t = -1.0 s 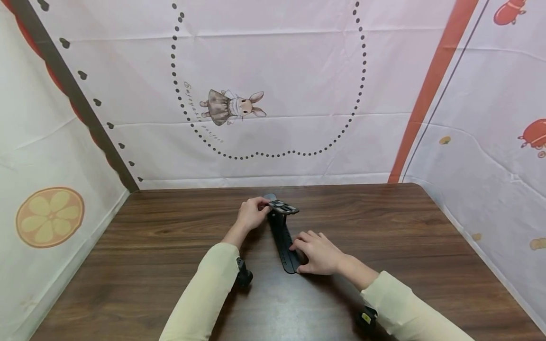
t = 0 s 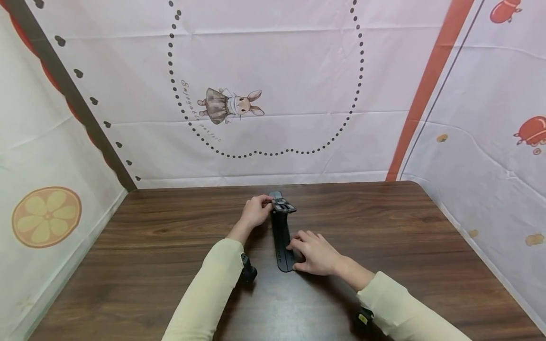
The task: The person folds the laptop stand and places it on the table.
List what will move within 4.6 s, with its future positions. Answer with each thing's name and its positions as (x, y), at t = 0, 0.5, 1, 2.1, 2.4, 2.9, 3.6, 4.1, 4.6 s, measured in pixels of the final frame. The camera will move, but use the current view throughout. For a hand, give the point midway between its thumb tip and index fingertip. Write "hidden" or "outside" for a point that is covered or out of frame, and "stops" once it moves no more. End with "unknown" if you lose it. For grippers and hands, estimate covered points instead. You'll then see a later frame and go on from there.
left hand: (270, 201) (269, 201) (268, 201) (264, 211) (266, 215) stops
right hand: (286, 260) (281, 261) (281, 259) (286, 224) (283, 221) (282, 221) stops

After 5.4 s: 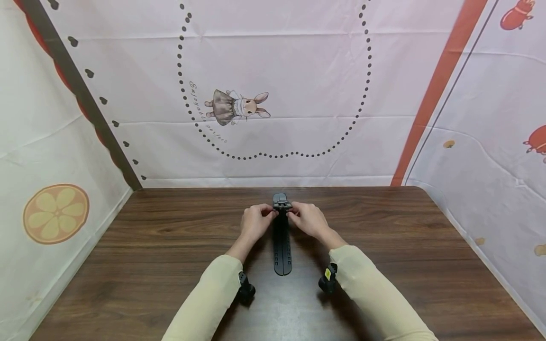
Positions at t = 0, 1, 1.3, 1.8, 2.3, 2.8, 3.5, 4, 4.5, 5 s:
left hand: (273, 212) (271, 206) (271, 202) (272, 203) (272, 206) (272, 212) (271, 215) (271, 218) (270, 220) (270, 225)

